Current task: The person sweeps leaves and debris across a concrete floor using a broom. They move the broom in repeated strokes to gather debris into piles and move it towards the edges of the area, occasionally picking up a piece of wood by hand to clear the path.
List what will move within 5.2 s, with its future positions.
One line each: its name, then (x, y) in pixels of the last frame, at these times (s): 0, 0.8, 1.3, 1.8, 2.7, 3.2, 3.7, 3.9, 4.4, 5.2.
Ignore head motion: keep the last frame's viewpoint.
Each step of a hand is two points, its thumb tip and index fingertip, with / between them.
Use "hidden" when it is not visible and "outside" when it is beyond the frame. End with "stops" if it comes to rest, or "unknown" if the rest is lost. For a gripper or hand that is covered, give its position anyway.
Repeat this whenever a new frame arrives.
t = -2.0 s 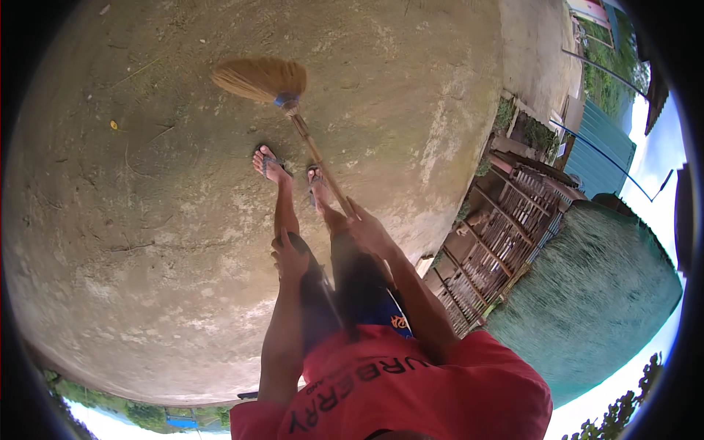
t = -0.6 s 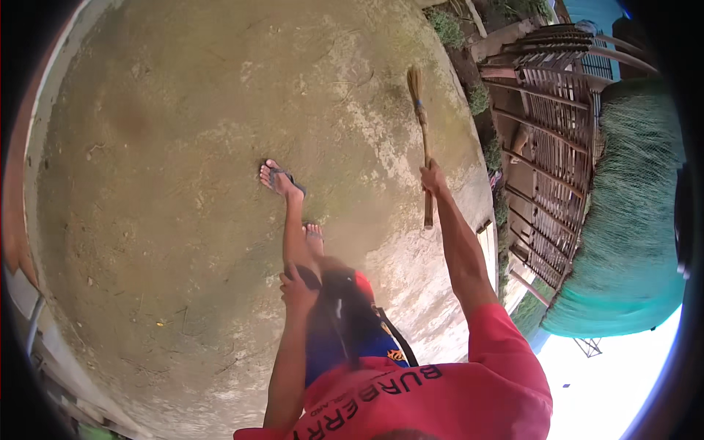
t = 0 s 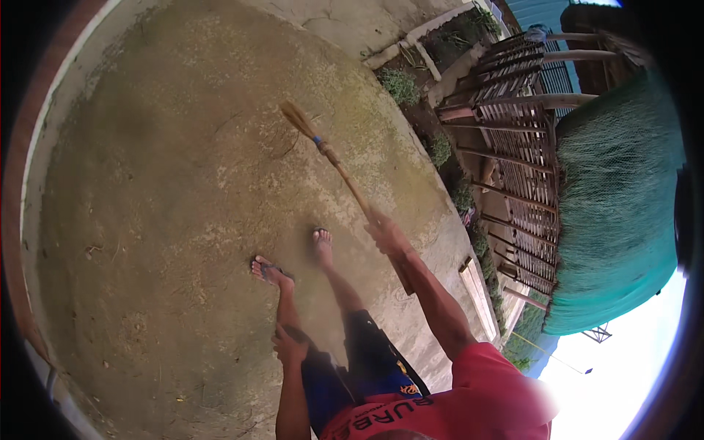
straw broom with wooden handle: (339, 167) (363, 158) (274, 219) (329, 229) (226, 163) (362, 82) (133, 169) (220, 120) (109, 220) (139, 74)
left hand: (307, 341)/(277, 324) (325, 328)/(286, 311) (323, 324)/(288, 309) (330, 331)/(299, 313) (329, 281)/(294, 272) (346, 272)/(300, 260) (294, 263)/(251, 248) (291, 254)/(251, 244) (267, 219)/(240, 225) (243, 115)/(200, 159)
right hand: (369, 227)/(372, 209) (380, 207)/(381, 191) (327, 260)/(322, 239) (357, 278)/(359, 262) (272, 183)/(263, 173) (365, 110)/(367, 108) (191, 191)/(184, 170) (253, 174)/(247, 156) (156, 227)/(152, 210) (203, 36)/(195, 37)

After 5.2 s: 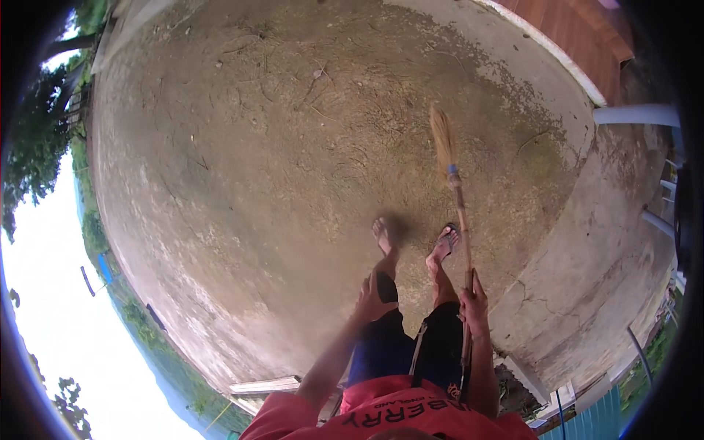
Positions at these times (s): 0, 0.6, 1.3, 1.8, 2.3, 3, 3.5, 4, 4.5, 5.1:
straw broom with wooden handle: (460, 203) (378, 134) (476, 228) (532, 262) (462, 108) (439, 55) (480, 102) (415, 71) (270, 38) (272, 81)
left hand: (396, 306)/(371, 269) (418, 299)/(408, 263) (412, 291)/(407, 252) (431, 294)/(421, 256) (496, 208)/(481, 201) (490, 127)/(464, 116) (467, 151)/(447, 134) (448, 133)/(426, 120) (320, 64)/(308, 67) (307, 67)/(299, 81)
right hand: (461, 290)/(473, 269) (399, 198)/(402, 188) (464, 275)/(472, 266) (508, 306)/(516, 299) (465, 180)/(468, 171) (449, 103)/(453, 95) (467, 138)/(473, 139) (439, 123)/(440, 119) (298, 56)/(303, 48) (307, 84)/(304, 75)

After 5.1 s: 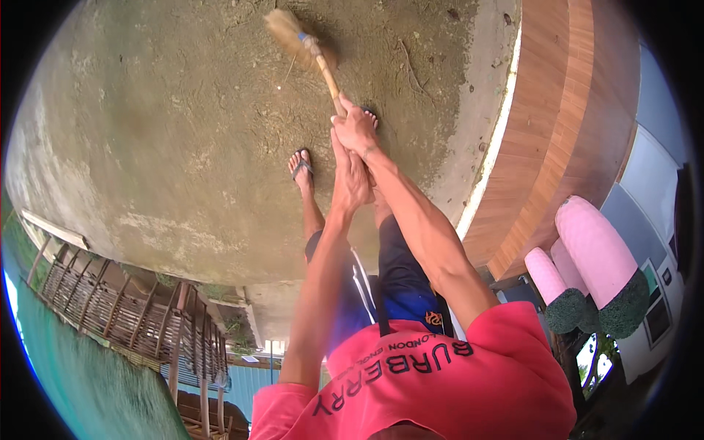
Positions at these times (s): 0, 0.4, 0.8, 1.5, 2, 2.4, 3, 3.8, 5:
straw broom with wooden handle: (323, 66) (319, 111) (302, 4) (378, 2) (250, 178) (190, 186) (183, 144) (174, 147) outside
left hand: (359, 158)/(337, 135) (402, 233)/(376, 212) (342, 114)/(315, 94) (403, 149)/(375, 120) (303, 215)/(282, 207) (265, 272)/(247, 262) (234, 251)/(219, 235) (234, 197)/(215, 188) (450, 58)/(411, 32)
right hand: (336, 125)/(347, 99) (368, 203)/(373, 165) (317, 66)/(330, 40) (389, 93)/(406, 61) (284, 207)/(285, 187) (245, 245)/(242, 220) (221, 217)/(222, 189) (220, 175)/(226, 154) (400, 29)/(405, 7)

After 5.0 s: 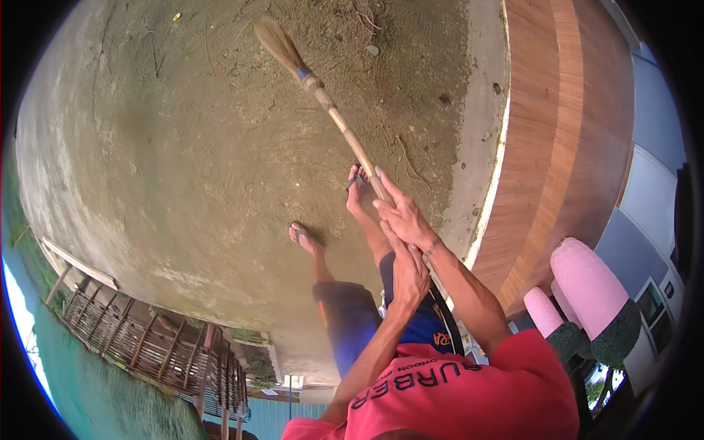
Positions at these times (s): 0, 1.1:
straw broom with wooden handle: (332, 110) (409, 183)
left hand: (410, 232)/(383, 209) (376, 224)/(367, 199)
right hand: (378, 195)/(383, 163) (384, 198)/(388, 199)

